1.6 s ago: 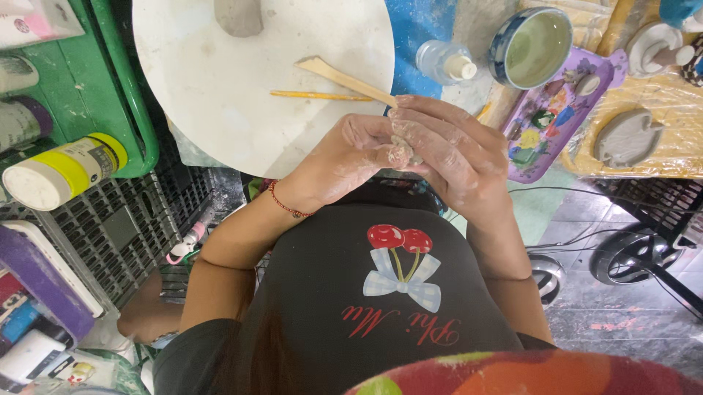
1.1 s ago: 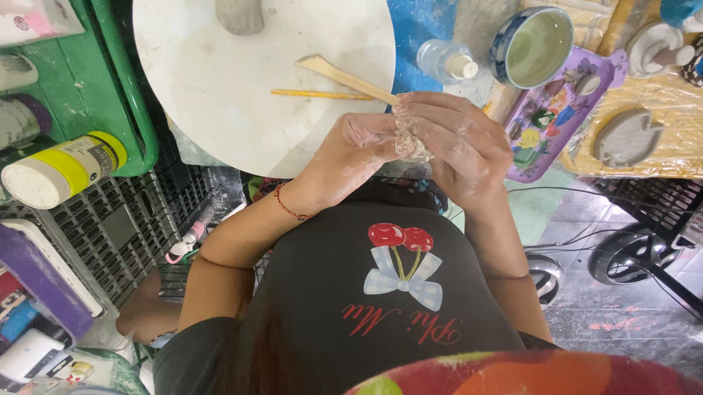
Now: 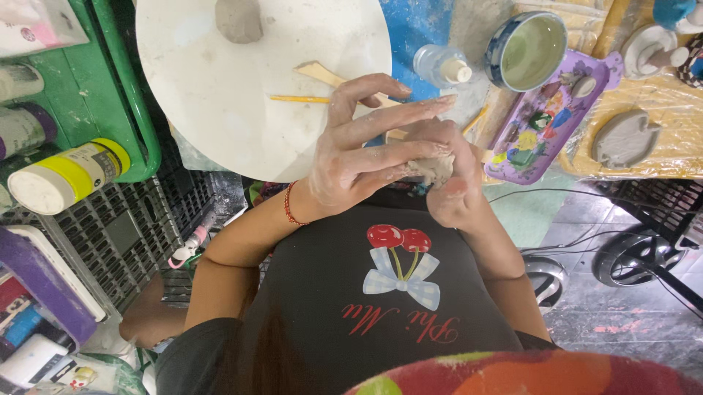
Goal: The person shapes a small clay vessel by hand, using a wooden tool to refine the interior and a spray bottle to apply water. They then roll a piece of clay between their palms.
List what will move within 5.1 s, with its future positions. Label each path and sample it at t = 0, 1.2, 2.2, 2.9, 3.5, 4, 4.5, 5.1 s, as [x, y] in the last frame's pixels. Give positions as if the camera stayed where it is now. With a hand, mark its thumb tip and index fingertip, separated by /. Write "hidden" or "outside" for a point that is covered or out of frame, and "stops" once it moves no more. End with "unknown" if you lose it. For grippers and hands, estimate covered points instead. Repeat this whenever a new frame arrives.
small lump of gray clay: [432, 168] [445, 143] [442, 160] [429, 159] [437, 165] [440, 162] [442, 163] [446, 169]
left hand: [418, 174]/[435, 148] [429, 150]/[448, 111] [428, 174]/[457, 143] [403, 171]/[449, 129] [430, 194]/[454, 136] [429, 186]/[454, 140] [436, 169]/[453, 141] [427, 185]/[462, 144]
right hand: [452, 180]/[416, 141] [445, 162]/[445, 98] [436, 158]/[411, 139] [441, 156]/[407, 130] [460, 160]/[414, 131] [449, 165]/[417, 132] [466, 168]/[413, 120] [451, 169]/[415, 143]

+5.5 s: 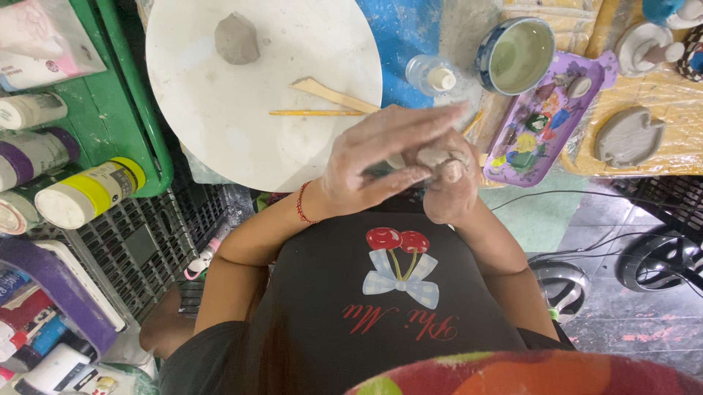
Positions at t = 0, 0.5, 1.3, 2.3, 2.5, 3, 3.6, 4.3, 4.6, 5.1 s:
small lump of gray clay: [439, 160] [433, 150] [447, 158] [416, 173] [414, 167] [413, 164] [411, 177] [418, 160] [445, 146] [426, 116]
left hand: [429, 176]/[445, 127] [421, 155]/[429, 127] [411, 170]/[427, 116] [408, 186]/[440, 151] [401, 191]/[443, 146] [407, 191]/[449, 136] [412, 199]/[430, 160] [428, 166]/[440, 150] [417, 180]/[443, 98] [413, 112]/[418, 52]
right hand: [448, 167]/[423, 140] [429, 166]/[418, 125] [445, 159]/[427, 158] [430, 179]/[407, 158] [429, 174]/[406, 150] [439, 162]/[406, 150] [425, 205]/[399, 159] [417, 160]/[414, 138] [443, 139]/[430, 142] [429, 132]/[417, 98]

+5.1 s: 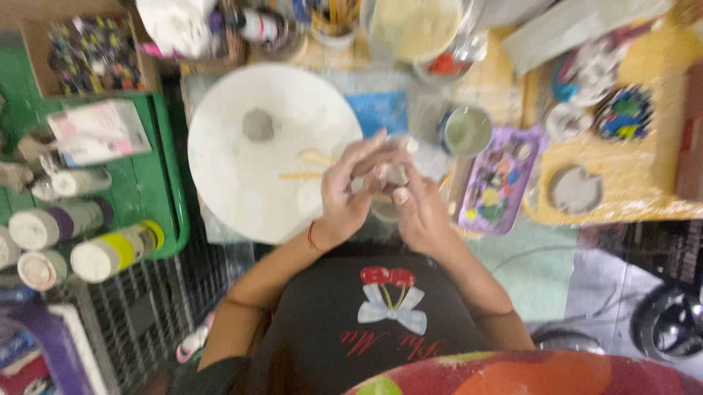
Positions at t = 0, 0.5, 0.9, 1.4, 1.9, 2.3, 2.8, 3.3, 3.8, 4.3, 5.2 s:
small lump of gray clay: [393, 176] [399, 155] [393, 158] [385, 163] [367, 149] [353, 139] [411, 66] outside outside outside outside
left hand: [383, 173]/[381, 134] [401, 172]/[406, 137] [396, 176]/[408, 146] [390, 167]/[385, 155] [363, 125]/[350, 101] [333, 110]/[356, 80] outside outside outside outside outside
right hand: [397, 186]/[387, 165] [403, 167]/[393, 151] [395, 180]/[392, 161] [383, 176]/[387, 153] [374, 143]/[368, 140] [361, 155]/[374, 137] [399, 93]/[424, 66] outside outside outside outside

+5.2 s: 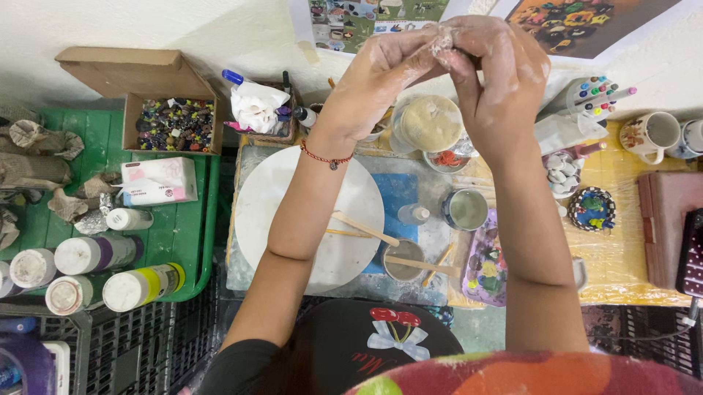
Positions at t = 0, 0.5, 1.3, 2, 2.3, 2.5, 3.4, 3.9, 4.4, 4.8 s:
small lump of gray clay: [445, 42] [445, 29] [559, 58] [488, 74] [485, 68] [473, 76] hidden hidden hidden hidden
left hand: [436, 54]/[462, 42] [440, 43]/[440, 15] [434, 54]/[459, 1] [461, 78]/[480, 13] [427, 63]/[465, 8] [422, 41]/[473, 8] [394, 26]/outside [373, 59]/[446, 12] [371, 85]/outside [415, 150]/[491, 37]
right hand: [440, 50]/[464, 43] [460, 45]/[458, 4] [580, 56]/[557, 40] [476, 72]/[485, 61] [489, 55]/[479, 54] [476, 62]/[469, 66] [408, 108]/[409, 64] [414, 89]/outside [427, 167]/[503, 58] [457, 185]/[533, 58]

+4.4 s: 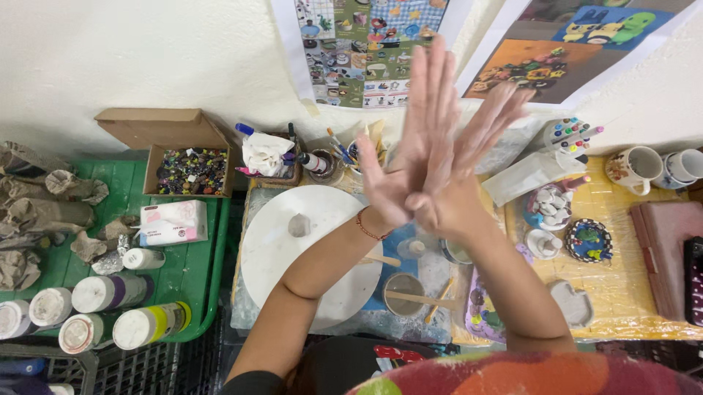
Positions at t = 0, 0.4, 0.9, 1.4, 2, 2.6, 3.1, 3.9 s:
left hand: [358, 136]/[419, 54] [393, 182]/[446, 98] outside/[437, 289] outside/[407, 291] outside/[364, 358] outside outside/[442, 387] outside/[379, 344]
right hand: [411, 200]/[463, 113] [436, 214]/[485, 112] outside/[403, 283] outside/[384, 312] [439, 388]/[490, 337] outside/[397, 384] outside/[338, 384] outside/[412, 337]

